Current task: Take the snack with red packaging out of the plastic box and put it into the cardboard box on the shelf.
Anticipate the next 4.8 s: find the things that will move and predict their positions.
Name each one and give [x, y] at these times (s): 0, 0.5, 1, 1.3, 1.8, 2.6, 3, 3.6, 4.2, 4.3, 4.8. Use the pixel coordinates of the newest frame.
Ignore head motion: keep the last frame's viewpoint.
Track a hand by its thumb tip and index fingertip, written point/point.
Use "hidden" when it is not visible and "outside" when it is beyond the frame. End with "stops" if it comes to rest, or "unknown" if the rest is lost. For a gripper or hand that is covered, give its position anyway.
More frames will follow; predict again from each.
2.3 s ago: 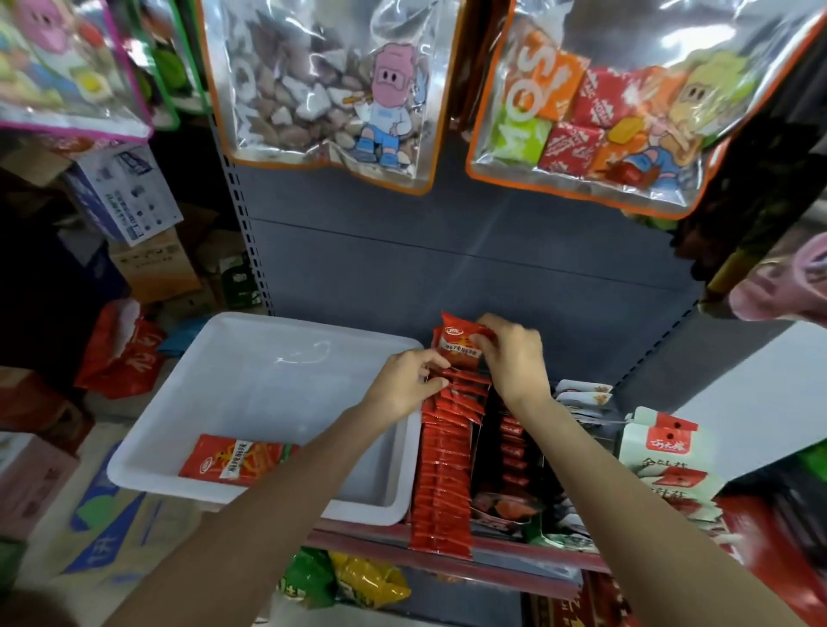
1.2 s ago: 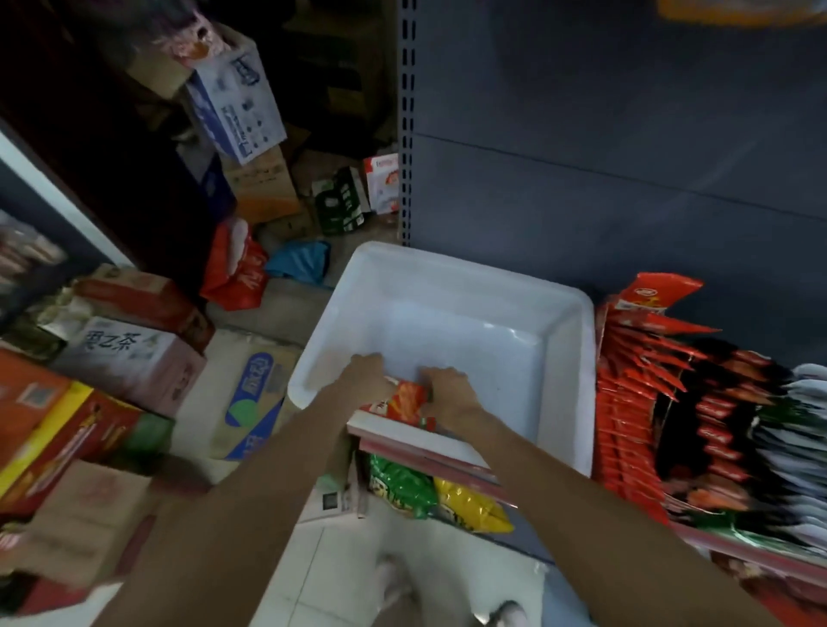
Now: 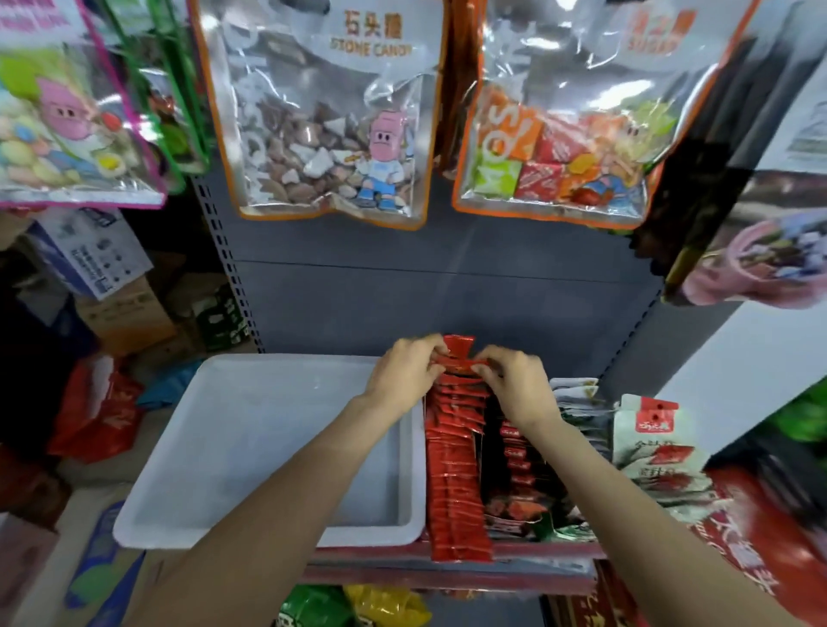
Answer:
red snack packet: [457, 344] [457, 344] [457, 344] [446, 344] [453, 360] [441, 373] [445, 361] stops
left hand: [440, 364]/[444, 353] [459, 444]/[437, 355] [442, 407]/[437, 373] [441, 406]/[435, 363] [443, 402]/[444, 347] [439, 406]/[444, 391] [437, 402]/[438, 371] [447, 394]/[431, 391] [468, 544]/[473, 431] [466, 544]/[473, 431] [468, 486]/[463, 419]
right hand: [475, 365]/[473, 363] [458, 419]/[458, 359] [470, 377]/[452, 356] [466, 385]/[457, 347] [467, 369]/[457, 360] [454, 367]/[433, 369] [466, 386]/[451, 364] [472, 379]/[450, 359] [463, 402]/[439, 380] [464, 405]/[439, 384] [465, 403]/[452, 402]

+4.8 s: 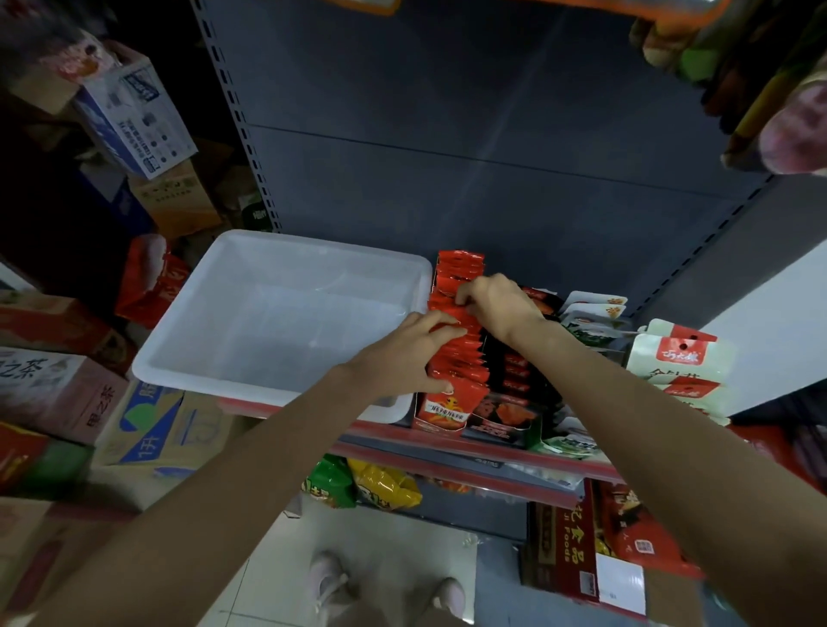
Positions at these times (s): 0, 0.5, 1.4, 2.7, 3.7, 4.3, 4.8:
left hand: [457, 383]/[465, 319] [458, 392]/[444, 295] [457, 387]/[449, 279] [518, 332]/[526, 316] [516, 357]/[511, 347] [506, 365]/[509, 351] [508, 366]/[512, 353]
right hand: [471, 304]/[458, 302] [490, 324]/[476, 282] [464, 278]/[461, 254] [554, 310]/[527, 306] [534, 310]/[525, 298] [527, 317]/[518, 313] [520, 326]/[513, 308]

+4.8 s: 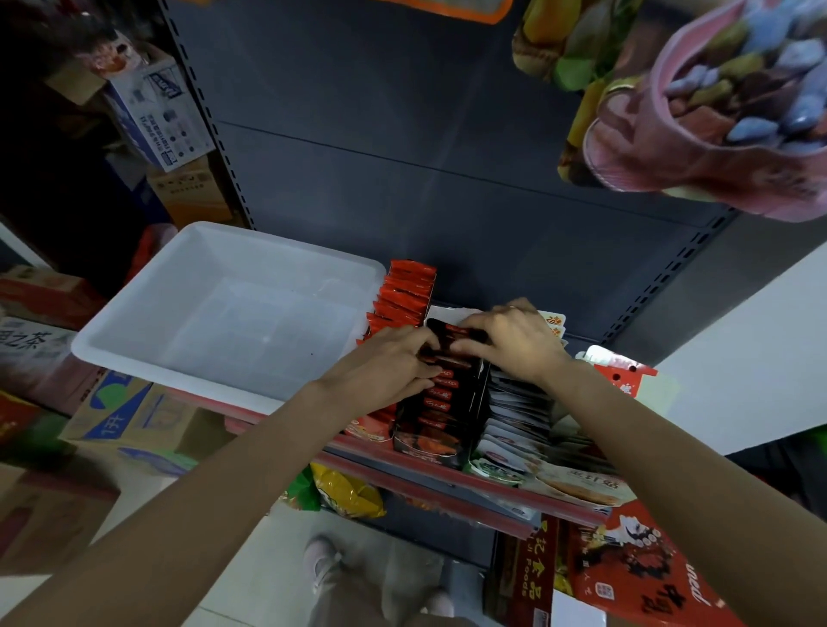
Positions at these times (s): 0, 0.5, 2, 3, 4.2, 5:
left hand: [433, 380]/[442, 366] [426, 363]/[434, 359] [433, 380]/[442, 367] [439, 368]/[454, 362] [436, 342]/[441, 326] [428, 349]/[441, 340]
right hand: [452, 340]/[454, 321] [465, 320]/[460, 320] [474, 331]/[462, 323] [464, 349]/[467, 345] [460, 343]/[473, 340] [470, 333]/[469, 334]

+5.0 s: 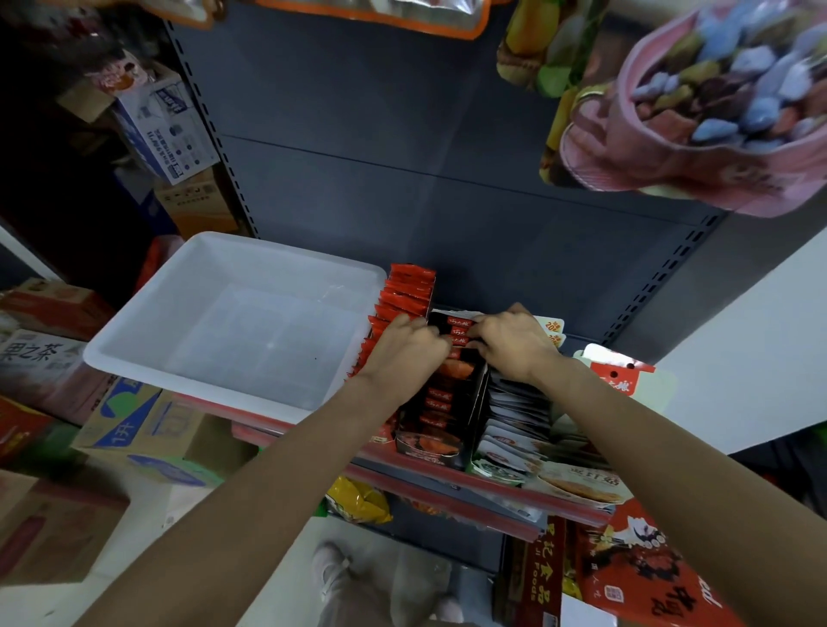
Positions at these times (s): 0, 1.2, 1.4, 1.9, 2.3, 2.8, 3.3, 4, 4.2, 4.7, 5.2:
left hand: [428, 350]/[441, 342] [441, 371]/[444, 367] [437, 364]/[441, 370] [438, 374]/[447, 366] [435, 368]/[439, 368] [437, 352]/[443, 351] [445, 353]/[456, 304] [443, 397]/[447, 370] [444, 395]/[449, 369] [434, 442]/[442, 384] [427, 436]/[430, 416]
right hand: [469, 334]/[468, 335] [466, 346]/[458, 322] [464, 347]/[457, 326] [478, 367]/[461, 337] [467, 354]/[458, 333] [465, 340]/[461, 333] [479, 364]/[480, 323] [460, 388]/[459, 370] [453, 383]/[449, 370] [450, 384]/[460, 377] [451, 380]/[464, 391]

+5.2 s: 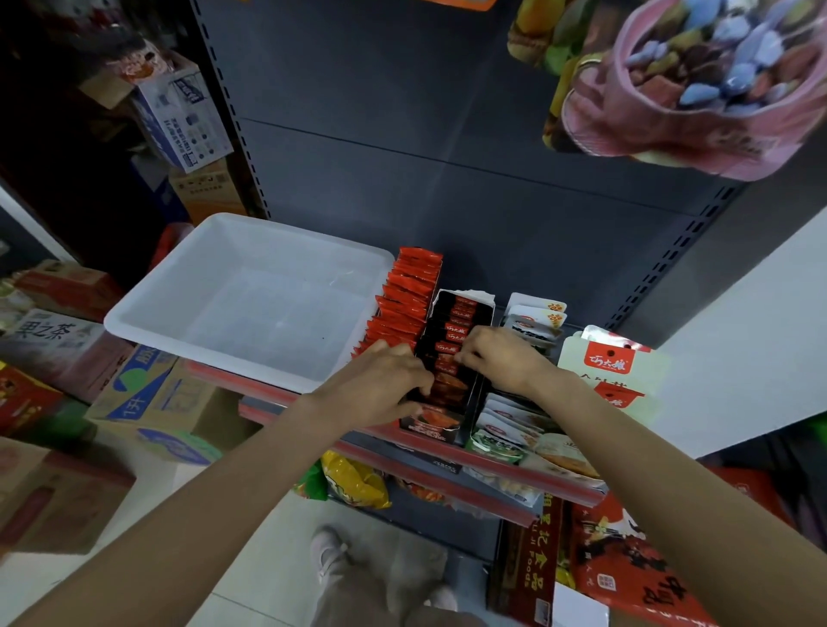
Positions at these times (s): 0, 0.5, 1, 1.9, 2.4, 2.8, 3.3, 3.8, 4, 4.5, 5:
left hand: [429, 406]/[433, 388] [436, 403]/[445, 372] [433, 400]/[450, 374] [437, 377]/[436, 371] [437, 377]/[438, 364] [422, 354]/[432, 351] [436, 353]/[437, 334] [415, 377]/[435, 340] [444, 366]/[444, 330] [435, 352]/[440, 312] [428, 391]/[436, 350]
right hand: [454, 357]/[467, 369] [456, 375]/[452, 371] [449, 381]/[451, 364] [475, 356]/[475, 360] [474, 360]/[474, 363] [473, 351]/[472, 355] [456, 358]/[462, 359] [465, 361]/[460, 363] [464, 357]/[451, 345] [458, 345]/[458, 309] [461, 369]/[451, 349]

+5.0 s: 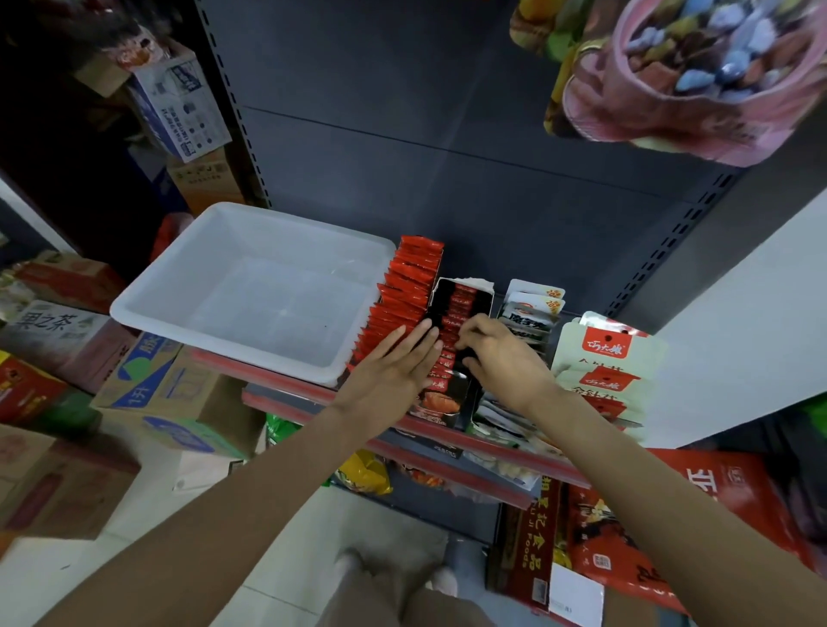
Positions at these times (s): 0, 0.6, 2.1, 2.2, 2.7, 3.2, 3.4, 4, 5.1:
white and green snack packet: hidden hidden hidden hidden [540, 312] [529, 321] [531, 312] [530, 317] [522, 331]
left hand: [430, 376]/[438, 336] [437, 399]/[443, 311] [451, 335]/[451, 296] [461, 317]/[458, 288] [529, 326]/[540, 291] [516, 307]/[517, 310] [517, 303]/[515, 288] [500, 308]/[516, 299] [488, 311]/[504, 309]
right hand: [462, 355]/[453, 335] [462, 343]/[460, 301] [522, 319]/[519, 285] [558, 317]/[557, 285] [565, 319]/[573, 291] [540, 338]/[530, 312] [546, 308]/[558, 319] [536, 304]/[539, 316] [547, 308]/[533, 313]

